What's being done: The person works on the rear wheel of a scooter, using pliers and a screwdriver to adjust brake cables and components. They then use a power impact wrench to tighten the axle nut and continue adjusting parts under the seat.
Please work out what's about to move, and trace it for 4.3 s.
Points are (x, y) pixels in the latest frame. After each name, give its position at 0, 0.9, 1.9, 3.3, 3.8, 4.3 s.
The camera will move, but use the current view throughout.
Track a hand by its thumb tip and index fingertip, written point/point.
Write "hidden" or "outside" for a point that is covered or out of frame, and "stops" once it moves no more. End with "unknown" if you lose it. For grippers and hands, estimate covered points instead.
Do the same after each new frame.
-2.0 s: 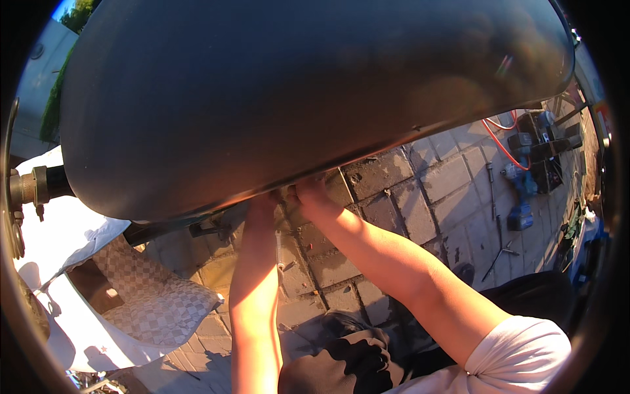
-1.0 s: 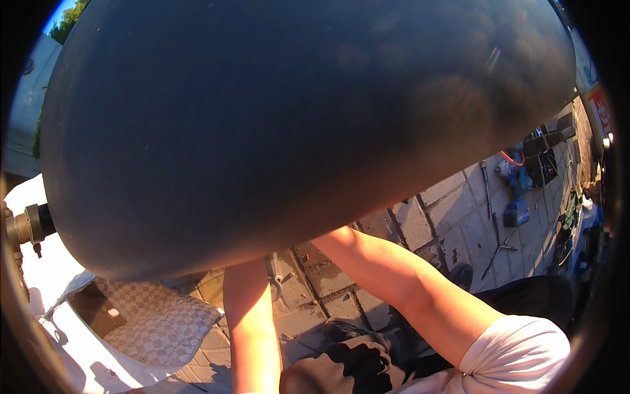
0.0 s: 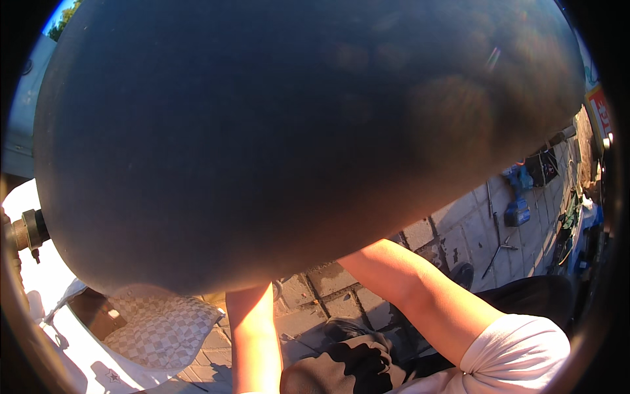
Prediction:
right hand: (276, 182)/(274, 183) (273, 182)/(270, 182) (339, 251)/(337, 234) (405, 71)/(413, 87) outside outside

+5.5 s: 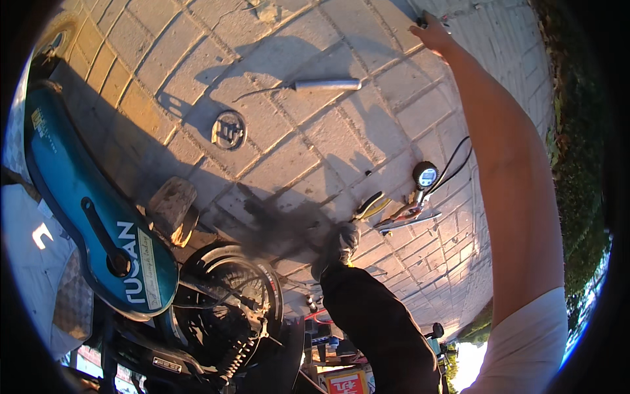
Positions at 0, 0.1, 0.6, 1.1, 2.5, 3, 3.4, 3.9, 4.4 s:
blue cordless impact wrench: hidden hidden hidden hidden (276, 322) (274, 316) (256, 344) (212, 323) (205, 313)
deep metal socket: (421, 22) (423, 21) (416, 113) (384, 375) (218, 322) (239, 317) (245, 328) (198, 326) (196, 329)
right hand: (407, 26)/(420, 10) (414, 24)/(420, 19) (410, 113)/(416, 107) (389, 369)/(394, 365) (262, 330)/(268, 332) (268, 319)/(274, 319) (249, 345)/(256, 343) (205, 332)/(212, 329) (194, 326)/(201, 319)

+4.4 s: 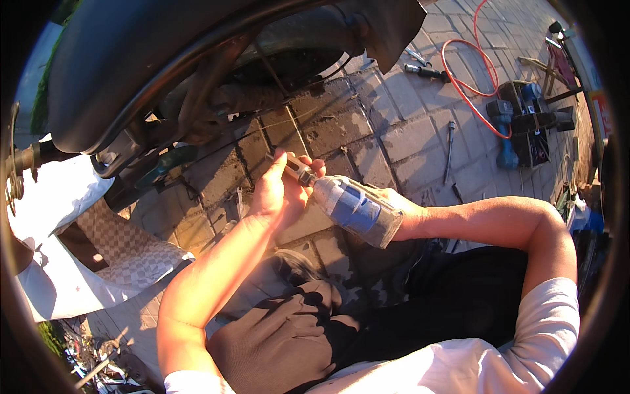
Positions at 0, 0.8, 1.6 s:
blue cordless impact wrench: (362, 209) (350, 193) (332, 176)
deep metal socket: (298, 170) (297, 160) (291, 124)
left hand: (279, 152)/(297, 157) (295, 140)/(302, 153) (290, 127)/(296, 134)
right hand: (358, 232)/(345, 201) (352, 202)/(346, 185) (335, 190)/(329, 171)

